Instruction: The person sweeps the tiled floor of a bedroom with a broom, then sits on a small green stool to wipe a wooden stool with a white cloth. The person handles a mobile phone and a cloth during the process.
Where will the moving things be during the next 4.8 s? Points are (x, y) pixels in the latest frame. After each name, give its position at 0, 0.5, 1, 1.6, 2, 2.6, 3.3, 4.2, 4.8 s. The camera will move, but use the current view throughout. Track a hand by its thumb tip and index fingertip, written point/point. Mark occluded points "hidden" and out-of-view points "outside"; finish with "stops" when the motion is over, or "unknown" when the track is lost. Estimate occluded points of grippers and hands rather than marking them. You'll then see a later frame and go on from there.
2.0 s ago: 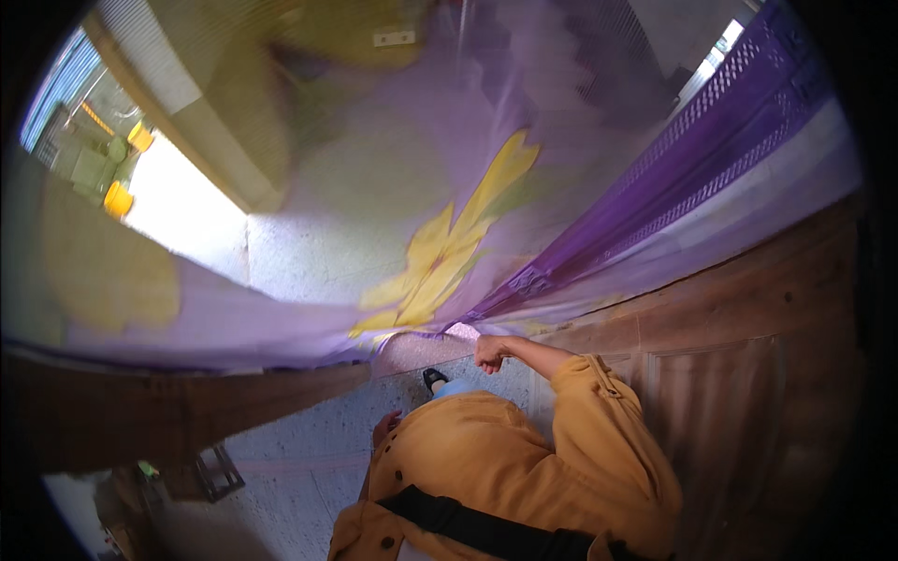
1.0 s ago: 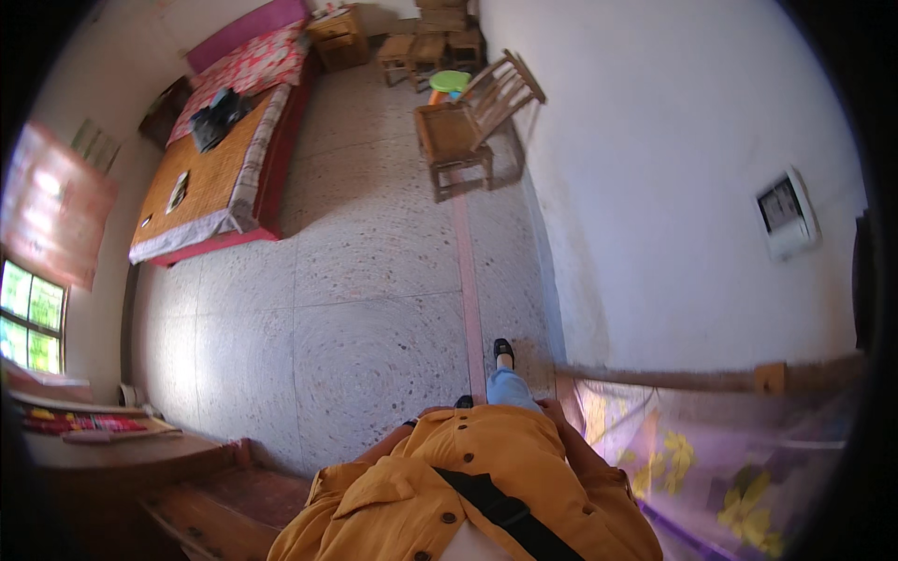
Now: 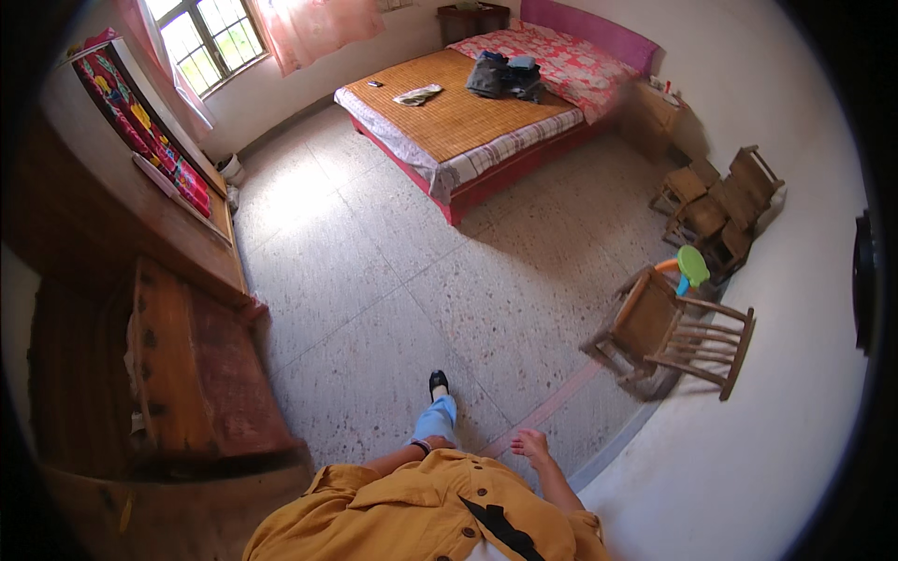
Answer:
black mobile phone: (375, 84) (375, 84) (375, 84) (375, 84) (375, 84) (375, 84) (375, 84) (377, 93) (400, 120)
white cloth: (417, 95) (417, 95) (417, 95) (417, 95) (417, 95) (417, 95) (419, 107) (349, 114) (352, 125)
left hand: (453, 451)/(458, 444) (400, 388)/(403, 386) (404, 325)/(405, 327) (401, 264)/(400, 263) (362, 223)/(361, 225) (356, 196)/(358, 197) (348, 144)/(349, 146) (358, 131)/(356, 140) (359, 137)/(358, 143)
right hand: (519, 434)/(516, 433) (520, 399)/(523, 400) (514, 299)/(516, 302) (404, 188)/(405, 191) (437, 188)/(438, 188) (413, 148)/(413, 148) (406, 132)/(406, 133) (385, 107)/(391, 100) (408, 136)/(414, 137)

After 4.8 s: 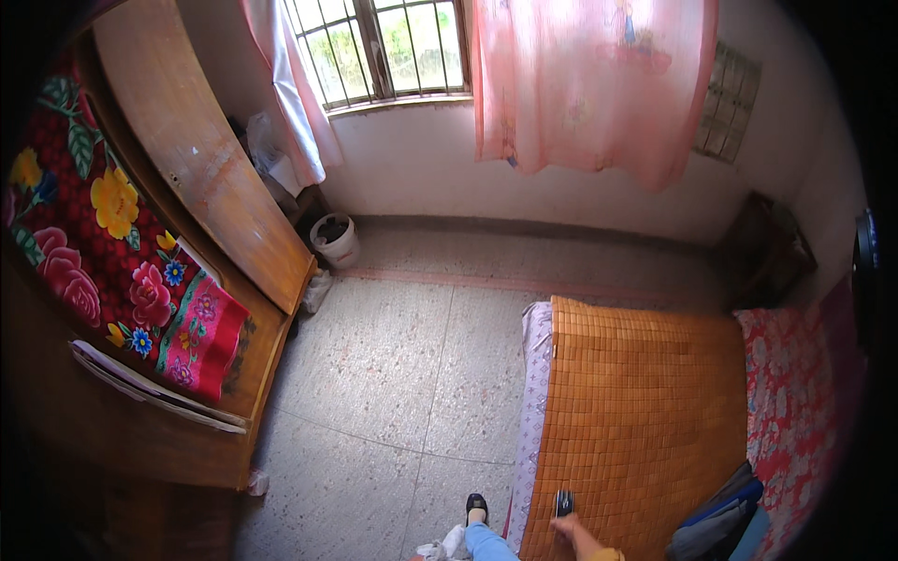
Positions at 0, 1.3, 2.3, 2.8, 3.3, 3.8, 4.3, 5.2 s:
black mobile phone: (564, 506) outside hidden hidden hidden hidden hidden hidden
white cloth: (446, 546) outside hidden hidden hidden hidden hidden hidden
left hand: (453, 540)/(451, 531) outside unknown
right hand: (552, 521)/(559, 522) outside unknown

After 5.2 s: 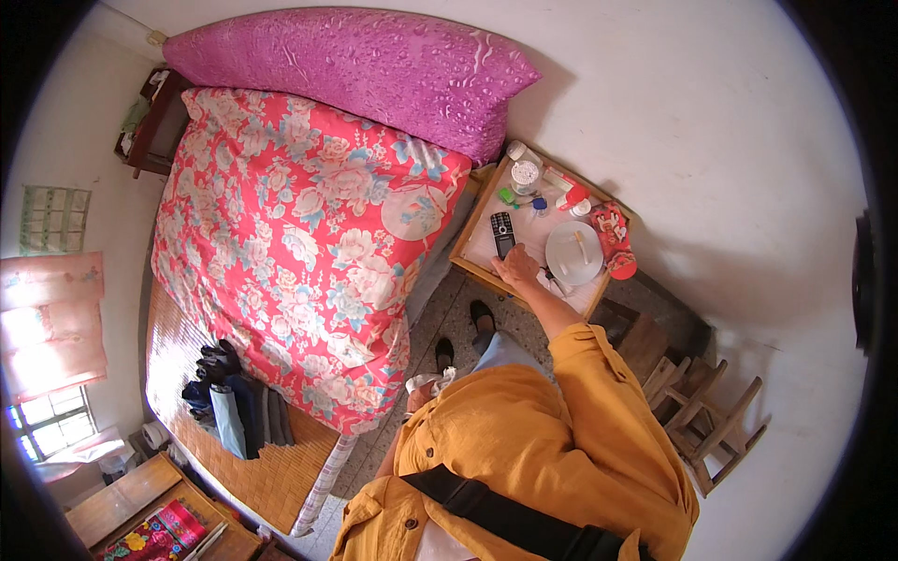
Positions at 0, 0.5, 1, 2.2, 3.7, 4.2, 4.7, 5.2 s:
white cloth: (429, 381) (431, 366) (473, 405) (473, 498) (507, 429) (511, 431) (520, 431) (523, 443)
small green plastic stool: (558, 502) (558, 502) (558, 502) (558, 502) (558, 500) (529, 502) (446, 442) (445, 434)
left hand: (443, 392)/(434, 382) (425, 378)/(423, 360) (459, 419)/(469, 400) (474, 498)/(478, 485) (507, 428)/(517, 418) (513, 429)/(522, 421) (523, 428)/(530, 424) (526, 437)/(531, 442)
right hand: (493, 260)/(515, 251) (477, 338)/(484, 319) (479, 414)/(483, 406) (468, 499)/(464, 495) (540, 493)/(538, 493) (507, 500)/(506, 501) (431, 445)/(442, 439) (438, 430)/(447, 428)

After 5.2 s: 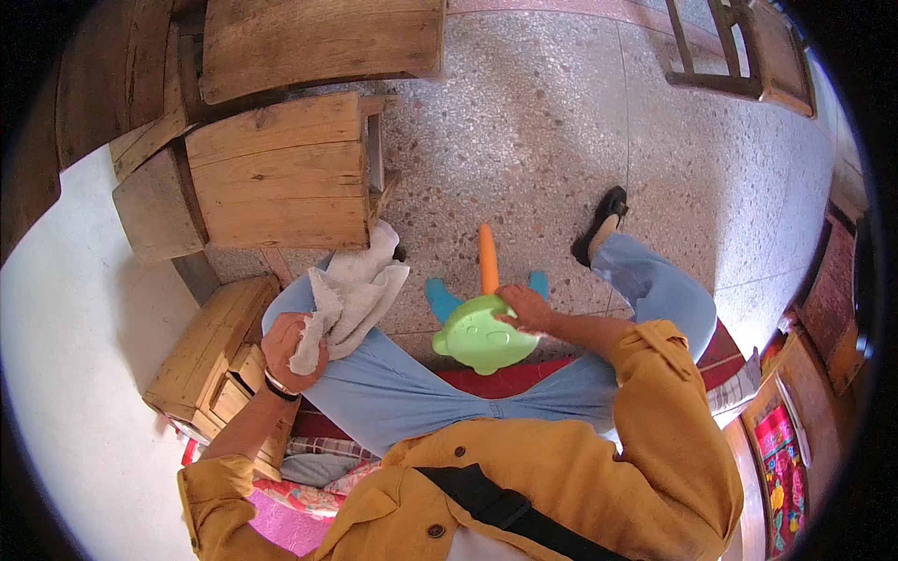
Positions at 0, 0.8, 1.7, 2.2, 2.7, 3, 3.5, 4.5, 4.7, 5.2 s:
white cloth: (351, 297) (365, 320) (594, 211) (581, 212) (574, 206) (624, 201) (658, 209) (628, 216) (633, 214) (678, 238)
small green plastic stool: (487, 330) (487, 317) (499, 306) stops
long brown wooden stool: (323, 42) (323, 42) (323, 42) (323, 42) (317, 5) outside (568, 70) (563, 60) stops
short light wooden stool: (281, 174) (281, 174) (281, 174) (281, 174) (281, 174) (281, 174) (281, 174) (313, 110) (345, 59) (362, 60)
left hand: (319, 340)/(315, 325) (350, 339)/(341, 331) (360, 215)/(357, 209) (374, 128)/(337, 99) (370, 17)/(376, 25) (417, 45)/(416, 44) (529, 173)/(512, 126) (303, 138)/(316, 121) (322, 87)/(333, 73) (497, 115)/(438, 56)
right hand: (498, 321)/(493, 296) (475, 319)/(464, 302) (621, 208)/(602, 189) (628, 194)/(598, 186) (614, 190)/(588, 189) (681, 195)/(650, 179) (714, 206)/(690, 187) (688, 208)/(661, 181) (688, 206)/(663, 183) (732, 250)/(712, 223)

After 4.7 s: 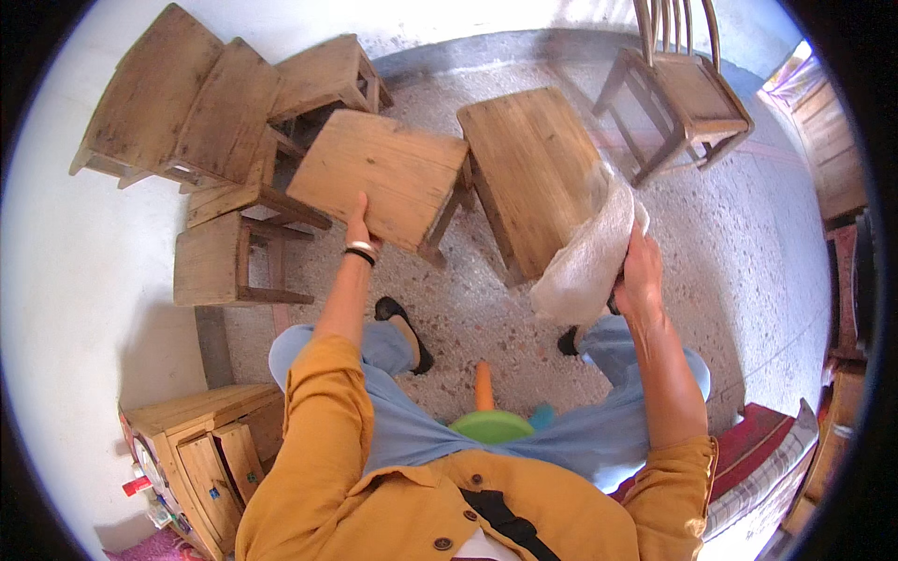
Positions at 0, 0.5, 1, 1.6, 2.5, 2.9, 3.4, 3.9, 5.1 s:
white cloth: (592, 252) (639, 255) (682, 285) (742, 349) (692, 332) (656, 259) (624, 274) (649, 229) (655, 256)
long brown wooden stool: (533, 175) (533, 175) (544, 179) (637, 267) (683, 294) stops
left hand: (360, 192)/(370, 193) (474, 202)/(433, 164) (528, 185)/(495, 196) (604, 250)/(581, 244) (634, 280)/(633, 275) (590, 203)/(595, 207) (597, 236)/(592, 223) (595, 238)/(588, 214) (597, 242)/(589, 216)
right hand: (631, 219)/(609, 217) (691, 237)/(664, 229) (725, 274)/(707, 265) (752, 352)/(753, 337) (722, 324)/(735, 295) (716, 247)/(745, 243) (583, 320)/(596, 299) (646, 237)/(650, 208) (633, 271)/(648, 242)

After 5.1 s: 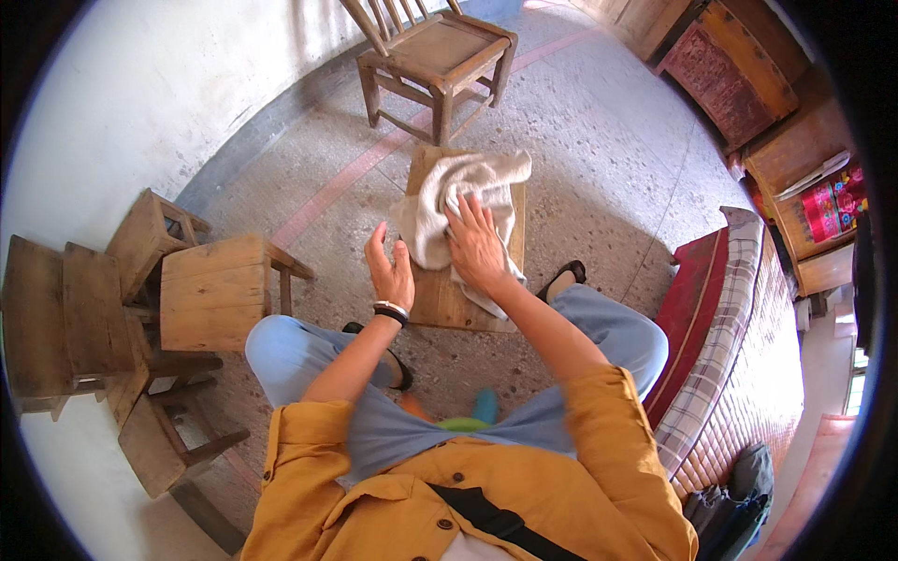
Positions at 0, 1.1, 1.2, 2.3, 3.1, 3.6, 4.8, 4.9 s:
white cloth: (464, 213) (435, 214) (430, 210) (406, 277) (412, 263) (423, 201) (414, 283) (413, 274)
long brown wooden stool: (463, 245) (499, 240) (498, 241) (495, 235) (506, 232) (514, 237) stops
left hand: (399, 242)/(383, 224) (416, 217)/(405, 185) (411, 211)/(399, 180) (394, 254)/(384, 240) (393, 242)/(384, 232) (405, 169)/(393, 157) (403, 286)/(405, 254) (412, 282)/(412, 249)
right hand: (453, 240)/(450, 207) (509, 247)/(519, 234) stops

